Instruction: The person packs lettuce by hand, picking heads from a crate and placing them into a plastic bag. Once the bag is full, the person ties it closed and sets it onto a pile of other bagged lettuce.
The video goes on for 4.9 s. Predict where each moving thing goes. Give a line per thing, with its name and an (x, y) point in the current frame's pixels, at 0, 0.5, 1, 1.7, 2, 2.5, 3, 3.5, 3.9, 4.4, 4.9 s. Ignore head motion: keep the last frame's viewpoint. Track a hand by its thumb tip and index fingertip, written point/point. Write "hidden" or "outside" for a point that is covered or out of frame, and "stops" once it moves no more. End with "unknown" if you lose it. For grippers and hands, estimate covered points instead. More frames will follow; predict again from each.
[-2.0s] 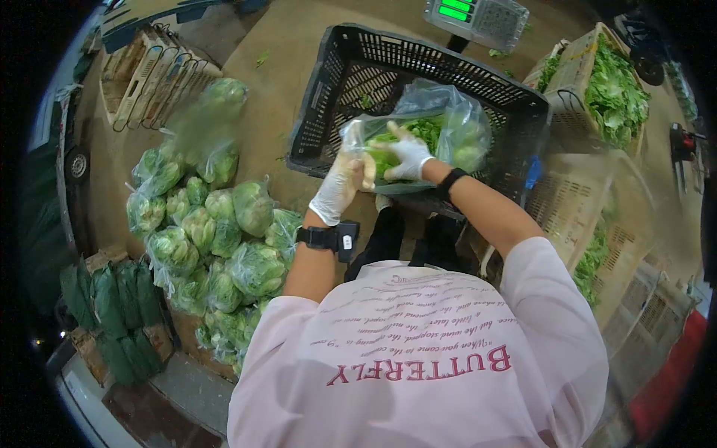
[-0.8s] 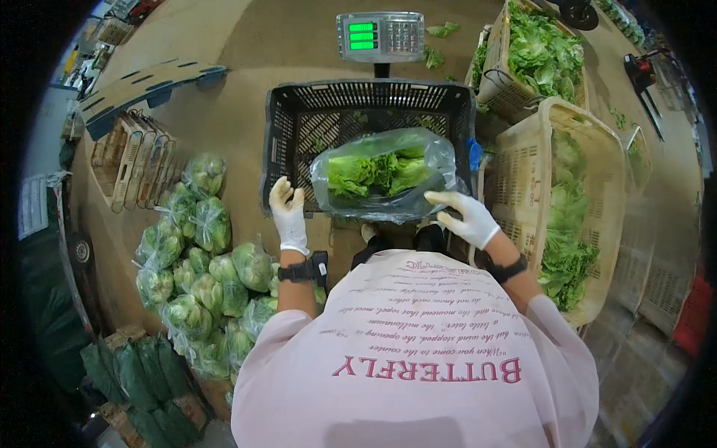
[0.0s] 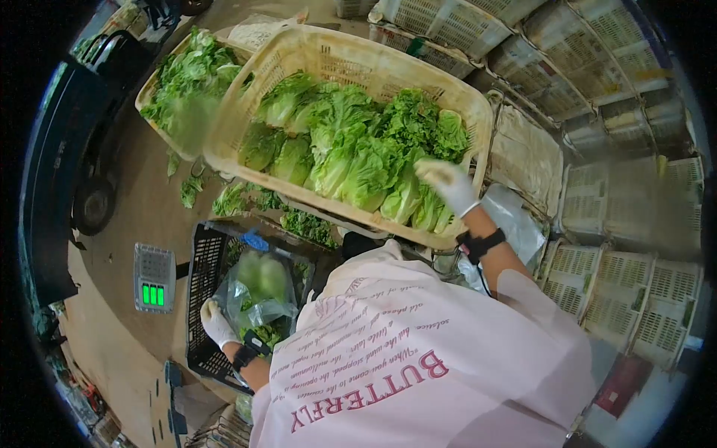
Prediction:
clear plastic bag of lettuce: (260, 297) (260, 297) (260, 297) (260, 297) (260, 297) (260, 297) (260, 297) (257, 310) (254, 309) (248, 319) (252, 292)
green lettuce head: (450, 134) (422, 120) (451, 109) (173, 201) (157, 261) (150, 296) (201, 387) (237, 334) (219, 320) (243, 360) (237, 382)
torn lettuce leaf: hidden hidden hidden (212, 189) (87, 101) hidden hidden hidden hidden hidden hidden
torn lettuce leaf: hidden hidden hidden hidden hidden (177, 279) (133, 223) hidden hidden hidden hidden
left hand: (212, 299)/(210, 296) (214, 236)/(213, 229) (247, 187)/(250, 177) (188, 229)/(196, 189) (168, 292)/(159, 253) (175, 299)/(173, 268) (221, 395)/(205, 362) (251, 324)/(246, 329) (241, 307)/(227, 309) (259, 363)/(249, 352) (247, 396)/(240, 374)
right hand: (428, 173)/(422, 163) (440, 106)/(450, 116) (470, 109)/(484, 83) (239, 161)/(237, 157) (164, 166)/(172, 151) (192, 273)/(170, 264) (174, 253)/(148, 212) (243, 275)/(235, 276) (255, 258)/(241, 257) (231, 293)/(210, 290) (232, 317)/(222, 312)

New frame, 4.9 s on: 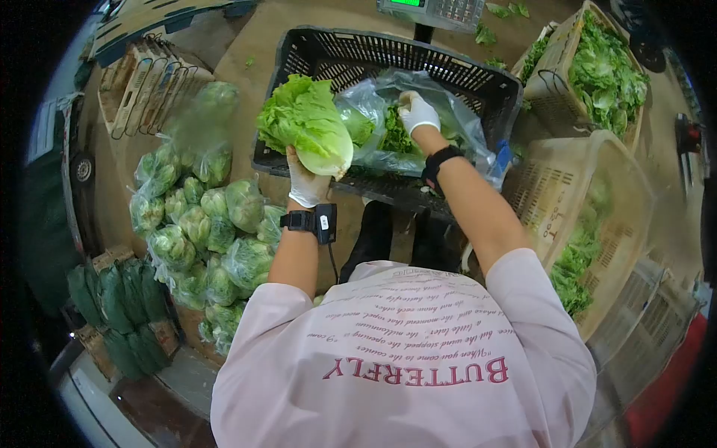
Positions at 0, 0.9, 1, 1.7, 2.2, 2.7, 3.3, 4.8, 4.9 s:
clear plastic bag of lettuce: (412, 127) (417, 133) (414, 134) (418, 132) (462, 136) (412, 140) (400, 153) (360, 189) (364, 188)
green lettuce head: (307, 125) (317, 103) (319, 102) (325, 102) (317, 112) (428, 107) (424, 178) hidden hidden
left hand: (284, 142)/(313, 122) (301, 107)/(327, 101) (302, 107)/(328, 101) (308, 103)/(328, 98) (312, 131)/(319, 115) (387, 158)/(380, 138) (320, 162)/(298, 137) (411, 224)/(419, 211) (414, 227)/(412, 221)
right hand: (398, 109)/(401, 93) (386, 118)/(395, 118) (384, 117)/(391, 118) (390, 149)/(392, 142) (548, 135)/(550, 87) (419, 149)/(435, 105) (445, 214)/(450, 192) (402, 221)/(362, 178) (394, 233)/(347, 183)

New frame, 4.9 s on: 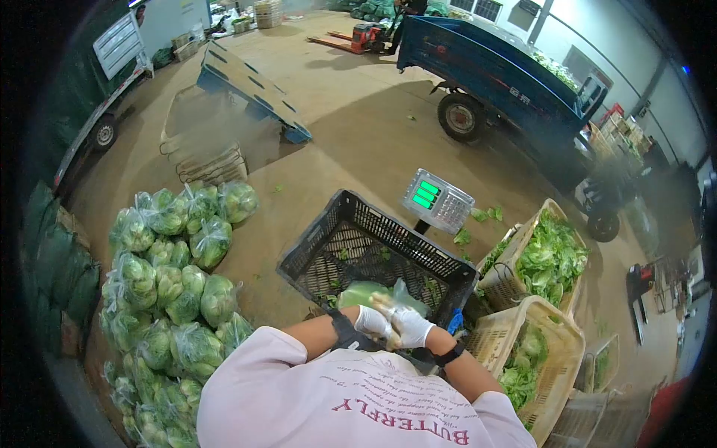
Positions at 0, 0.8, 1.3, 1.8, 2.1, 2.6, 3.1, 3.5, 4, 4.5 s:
clear plastic bag of lettuce: (379, 305) (373, 305) (378, 302) (382, 296) (384, 291) (388, 292) (387, 301) (379, 296) (322, 286) (216, 429)
left hand: (398, 339)/(395, 338) (352, 294)/(345, 302) (354, 288)/(348, 295) (336, 270)/(338, 271) (361, 270)/(371, 264) (391, 290)/(392, 294) (354, 290)/(351, 295) (346, 306)/(340, 310) (341, 319)/(343, 312) (188, 401)/(202, 401)
right hand: (386, 338)/(373, 298) (387, 318)/(385, 326) (375, 306)/(370, 321) (423, 308)/(424, 306) (402, 302)/(401, 287) (384, 301)/(382, 303) (407, 306)/(406, 308) (413, 292)/(414, 295) (353, 322)/(355, 326) (319, 349)/(317, 343)

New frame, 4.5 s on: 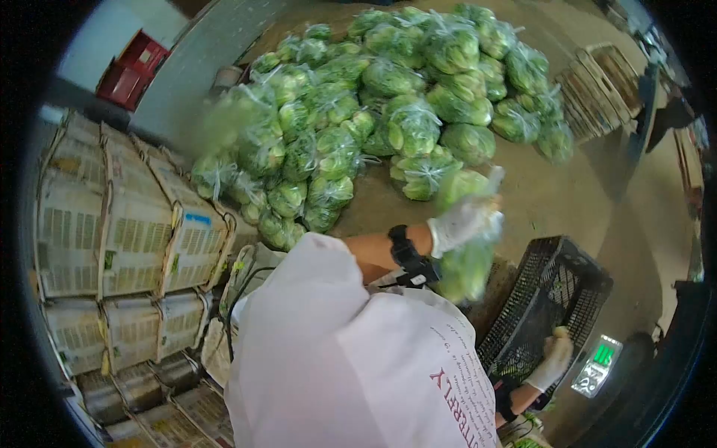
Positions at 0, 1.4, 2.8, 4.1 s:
empty clear plastic bag: hidden (298, 352) (283, 367) (375, 348)
left hand: (499, 199)/(501, 218) (412, 202)/(411, 208) (314, 355)/(321, 354) (424, 318)/(422, 322)
right hand: (562, 337)/(560, 329) (316, 370)/(316, 367) (303, 352)/(304, 351) (376, 351)/(393, 354)

